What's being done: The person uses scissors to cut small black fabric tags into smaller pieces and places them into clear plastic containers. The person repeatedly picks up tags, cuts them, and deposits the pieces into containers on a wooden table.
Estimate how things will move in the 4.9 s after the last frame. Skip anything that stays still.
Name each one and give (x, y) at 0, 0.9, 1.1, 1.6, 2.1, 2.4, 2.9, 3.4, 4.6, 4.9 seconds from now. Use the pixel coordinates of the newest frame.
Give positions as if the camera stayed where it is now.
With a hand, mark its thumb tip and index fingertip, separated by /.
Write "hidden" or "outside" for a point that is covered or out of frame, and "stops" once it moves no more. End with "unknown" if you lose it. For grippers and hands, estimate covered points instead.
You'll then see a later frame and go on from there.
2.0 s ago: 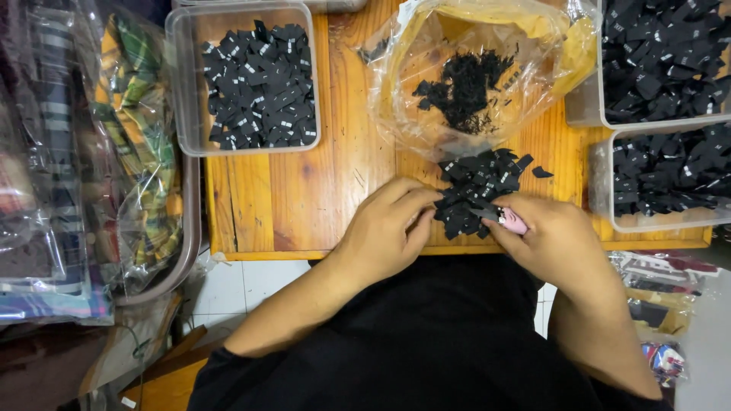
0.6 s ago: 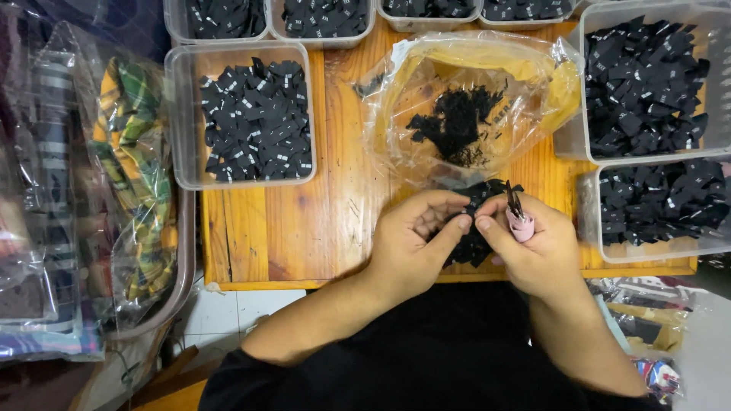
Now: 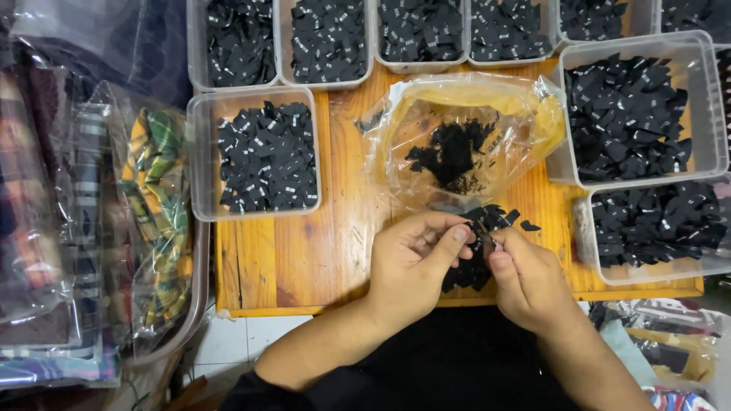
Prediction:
pink-handled thread snips: (492, 242) (482, 232) (479, 229) (481, 213) (480, 209) (479, 210) (473, 214) (473, 210) (505, 199) (498, 201)
small black fabric tag: (474, 229) (473, 220) (473, 215) (475, 199) (471, 191) (469, 190) (469, 192) (469, 193) (471, 177) (467, 181)
left hand: (462, 228)/(468, 221) (463, 217)/(470, 217) (461, 214)/(467, 214) (464, 197)/(470, 200) (460, 186)/(464, 190) (457, 184)/(461, 186) (463, 195)/(464, 195) (460, 193)/(466, 195) (465, 185)/(463, 172) (466, 193)/(462, 177)
right hand: (498, 249)/(483, 254) (491, 235)/(478, 250) (492, 231)/(480, 248) (494, 215)/(483, 238) (493, 204)/(485, 235) (488, 208)/(479, 231) (480, 221)/(477, 231) (482, 205)/(471, 228) (522, 197)/(501, 233) (508, 205)/(490, 230)

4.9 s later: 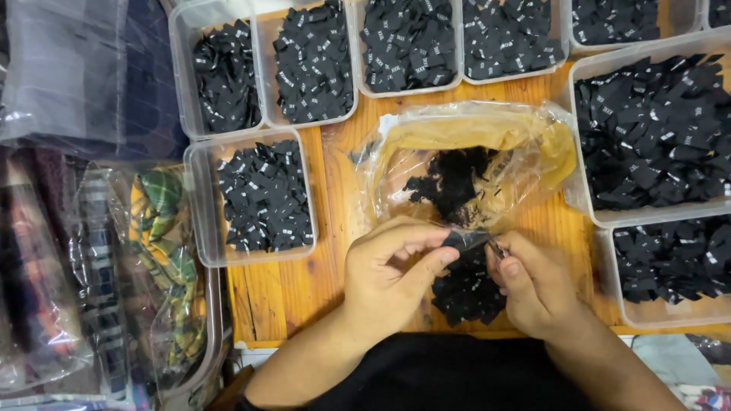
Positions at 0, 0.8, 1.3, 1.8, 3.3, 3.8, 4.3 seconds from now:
pink-handled thread snips: (498, 250) (478, 259) (478, 261) (477, 261) (472, 262) stops
small black fabric tag: (456, 241) (460, 248) (460, 255) (461, 254) (455, 254) (455, 254) (455, 261)
left hand: (455, 254)/(450, 237) (452, 251)/(456, 241) (455, 255)/(459, 248) (455, 255)/(458, 248) (450, 255)/(451, 252) (449, 256)/(451, 255) (451, 259)/(452, 260)
right hand: (506, 260)/(491, 279) (481, 268)/(470, 263) (478, 273)/(470, 268) (478, 272)/(471, 271) (473, 273)/(472, 273) stops

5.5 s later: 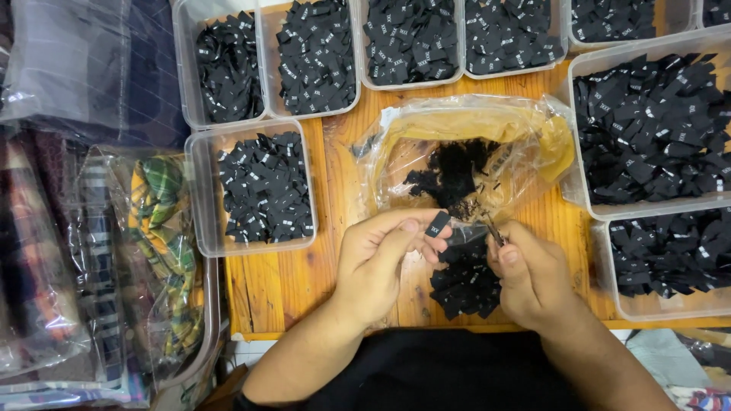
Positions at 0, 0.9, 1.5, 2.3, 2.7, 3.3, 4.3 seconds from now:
pink-handled thread snips: (498, 236) (510, 247) (559, 258) (565, 259) (531, 240) (502, 270) (515, 249)
small black fabric tag: hidden hidden hidden hidden (438, 280) (454, 279) (470, 252)
left hand: (414, 221)/(441, 213) (384, 198)/(395, 189) (305, 121)/(307, 101) (432, 284)/(436, 280) (438, 286)/(436, 288) (441, 281)/(446, 279) (464, 261)/(470, 250)
right hand: (513, 243)/(491, 270) (522, 253)/(502, 264) (560, 276)/(541, 265) (583, 281)/(545, 253) (519, 253)/(502, 249) (464, 272)/(463, 272) (472, 254)/(475, 252)

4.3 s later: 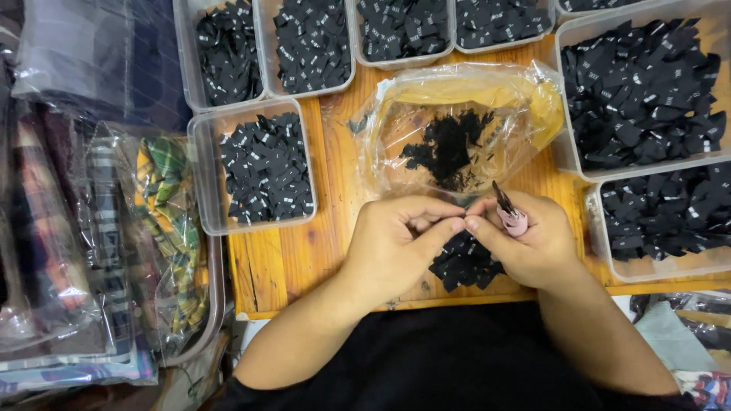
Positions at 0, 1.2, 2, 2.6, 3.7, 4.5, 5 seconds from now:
pink-handled thread snips: (509, 213) (476, 216) (470, 216) (465, 211) (498, 202) (486, 208) (467, 216)
small black fabric tag: (465, 217) (463, 205) (457, 204) (455, 204) (457, 199) (458, 201) (450, 205)
left hand: (459, 223)/(465, 212) (455, 204)/(458, 200) (450, 204)/(453, 202) (443, 200)/(446, 200) (446, 202)/(447, 185) (446, 203)/(440, 191) (447, 204)/(421, 191)
right hand: (468, 221)/(470, 219) (485, 217)/(474, 225) (481, 211)/(470, 233) (477, 210)/(473, 234) (516, 198)/(491, 228) (501, 208)/(481, 234) (473, 220)/(465, 225)

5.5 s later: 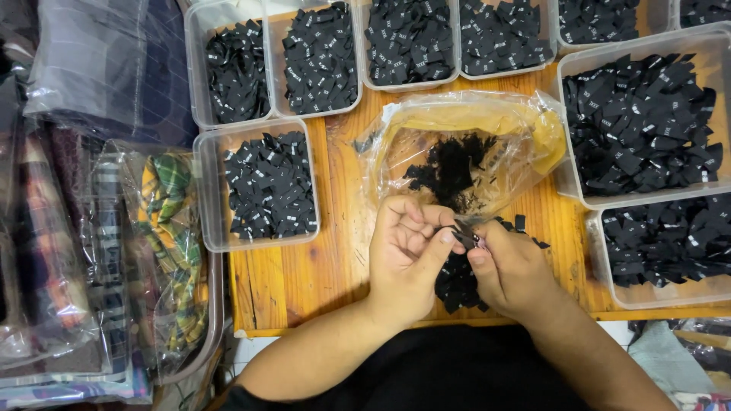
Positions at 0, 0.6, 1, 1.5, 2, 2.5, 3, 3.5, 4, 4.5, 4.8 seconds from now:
pink-handled thread snips: (473, 240) (472, 239) (472, 237) (473, 239) (472, 238) (472, 238) (471, 235) (502, 225) (511, 224) stops
small black fabric tag: (456, 231) (455, 230) (457, 230) (458, 229) (457, 229) (457, 229) (458, 226) (450, 212) hidden hidden hidden
left hand: (450, 231)/(418, 222) (453, 231)/(420, 222) (455, 231)/(420, 222) (452, 229)/(415, 217) (452, 231)/(417, 215) (451, 230)/(419, 216) (451, 229)/(422, 214) (440, 219)/(443, 208) (375, 174)/(386, 177) (306, 93)/(317, 82) (283, 93)/(295, 80)
right hand: (476, 246)/(470, 245) (479, 244)/(472, 249) (478, 242)/(474, 249) (476, 238)/(472, 251) (483, 242)/(475, 256) (480, 239)/(473, 255) (479, 232)/(478, 256) (517, 226)/(494, 254) (527, 225)/(501, 252) (522, 230)/(502, 245) (520, 231)/(499, 246)

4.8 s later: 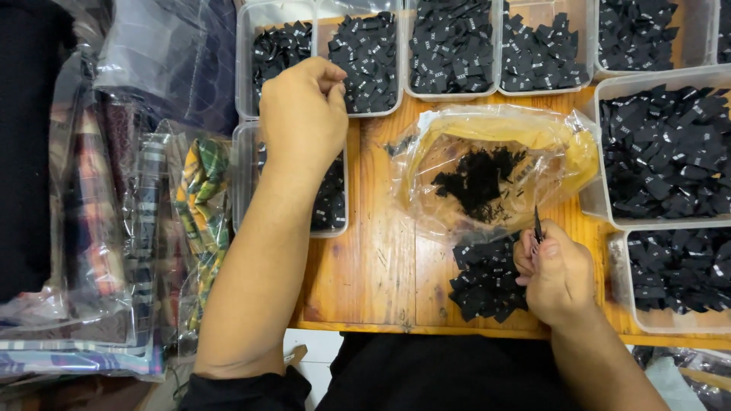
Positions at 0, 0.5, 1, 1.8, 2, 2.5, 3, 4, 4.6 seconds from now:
pink-handled thread snips: (538, 234) (533, 234) (532, 236) (529, 236) (528, 236) (567, 244) (577, 248) (562, 246) (539, 236)
small black fabric tag: hidden hidden hidden hidden hidden hidden hidden (501, 262) (495, 219)
left hand: (330, 90)/(342, 79) (307, 157)/(304, 136) (333, 86)/(352, 77) (356, 104)/(357, 77) (337, 99)/(350, 98) (479, 212)/(502, 199) (442, 267)/(460, 268) (489, 263)/(505, 254) (488, 220)/(493, 214)
right hand: (550, 241)/(525, 256) (544, 240)/(524, 257) (542, 244)/(523, 261) (540, 244)/(519, 260) (538, 246)/(518, 260) (586, 254)/(550, 252) (603, 259)/(550, 257) (586, 252)/(544, 253) (548, 246)/(515, 242)

